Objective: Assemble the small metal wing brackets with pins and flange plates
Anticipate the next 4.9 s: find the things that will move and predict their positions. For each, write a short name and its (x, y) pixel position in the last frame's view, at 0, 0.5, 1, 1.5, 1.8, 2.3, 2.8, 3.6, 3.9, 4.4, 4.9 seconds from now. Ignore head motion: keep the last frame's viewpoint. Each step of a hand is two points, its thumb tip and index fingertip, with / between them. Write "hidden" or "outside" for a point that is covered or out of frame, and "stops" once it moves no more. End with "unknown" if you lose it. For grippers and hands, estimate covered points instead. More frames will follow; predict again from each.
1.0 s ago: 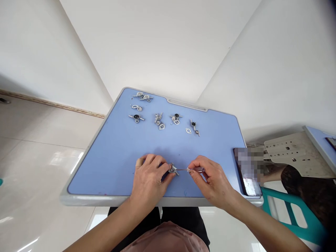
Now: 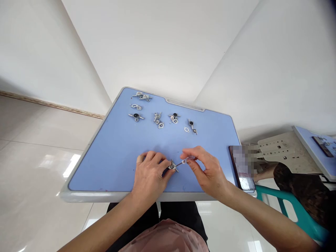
right hand: (190, 160)/(181, 154) (187, 163)/(180, 157) (187, 166)/(175, 160) (188, 159)/(182, 145) (186, 161)/(189, 143) (182, 164)/(179, 164) (180, 164)/(180, 167) (182, 163)/(180, 164) (181, 161)/(181, 164) (182, 165)/(181, 165) (181, 162)/(182, 165)

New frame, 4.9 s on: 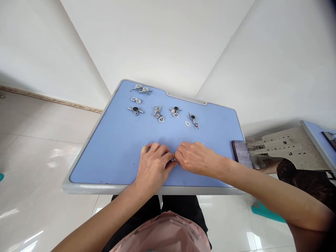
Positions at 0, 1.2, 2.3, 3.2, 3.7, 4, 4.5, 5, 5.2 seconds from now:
right hand: (181, 157)/(183, 160) (181, 157)/(183, 158) (195, 154)/(190, 150) (190, 153)/(186, 152) (189, 153)/(187, 147) (189, 152)/(186, 145) (193, 150)/(186, 141) (189, 152)/(184, 143) (193, 150)/(186, 139)

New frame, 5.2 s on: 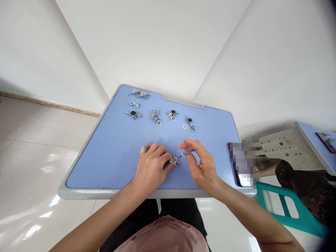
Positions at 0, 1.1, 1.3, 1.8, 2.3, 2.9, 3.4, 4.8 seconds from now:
small screwdriver with clear handle: (184, 153) hidden hidden hidden hidden hidden (199, 152) (189, 164)
right hand: (189, 152)/(182, 141) (193, 154)/(181, 150) (181, 158)/(178, 159) (181, 160)/(181, 161) (180, 160)/(181, 161) (179, 159)/(183, 161) (202, 151)/(198, 140) (193, 165)/(190, 164)

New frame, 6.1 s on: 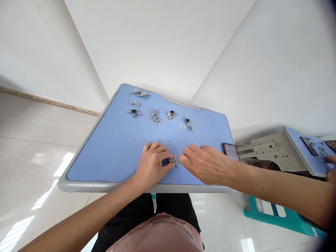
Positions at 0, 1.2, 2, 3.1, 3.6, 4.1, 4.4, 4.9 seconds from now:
small screwdriver with clear handle: (180, 161) (193, 162) (218, 165) (199, 167) (177, 167) stops
metal wing bracket with flange plate: (173, 160) (173, 162) (180, 168) (169, 158) (168, 156) (168, 157) (169, 158) (170, 159)
left hand: (172, 161)/(173, 161) (172, 162)/(173, 161) (185, 170)/(178, 167) (168, 159)/(168, 157) (168, 158)/(168, 155) (168, 158)/(169, 156) stops
right hand: (186, 161)/(187, 162) (187, 150)/(194, 160) (187, 147)/(197, 149) (186, 160)/(182, 162) (177, 157)/(173, 156) (178, 154)/(175, 154) (175, 151)/(173, 154) (174, 152)/(172, 156)

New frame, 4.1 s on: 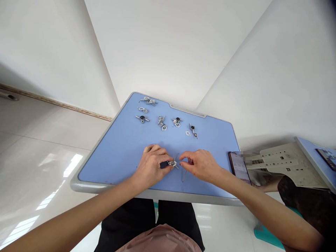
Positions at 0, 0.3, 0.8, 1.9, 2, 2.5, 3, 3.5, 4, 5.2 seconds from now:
small screwdriver with clear handle: (182, 173) (182, 173) (182, 173) (187, 169) (189, 166) (188, 165) (186, 166) (182, 163) (184, 163) (200, 157)
metal wing bracket with flange plate: (173, 163) (173, 165) (174, 166) (173, 166) (173, 165) (173, 165) (174, 165) (174, 165) (175, 165) (178, 158)
right hand: (182, 161)/(179, 161) (179, 158)/(177, 161) (178, 159)/(177, 163) (183, 167)/(183, 169) (187, 166)/(186, 169) (191, 165)/(188, 167) (186, 170)/(195, 172) (183, 160)/(191, 161) (183, 157)/(190, 163) (183, 152)/(177, 155)

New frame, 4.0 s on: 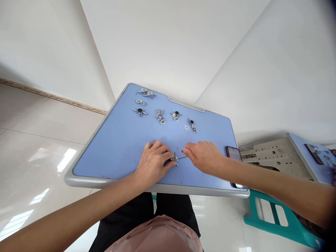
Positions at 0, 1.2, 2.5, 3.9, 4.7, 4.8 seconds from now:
small screwdriver with clear handle: (186, 157) (200, 151) (187, 146) (183, 152) (182, 147) (181, 148)
metal wing bracket with flange plate: (174, 159) (178, 152) (169, 150) (167, 152) (166, 155) (165, 156)
left hand: (175, 160)/(173, 158) (174, 154)/(179, 156) (167, 153)/(170, 146) (167, 153)/(168, 149) (165, 155)/(167, 154) (166, 157)/(167, 154)
right hand: (183, 152)/(190, 158) (183, 147)/(177, 150) (186, 148)/(177, 149) (171, 159)/(170, 160) (173, 154)/(169, 159) (172, 154)/(169, 159)

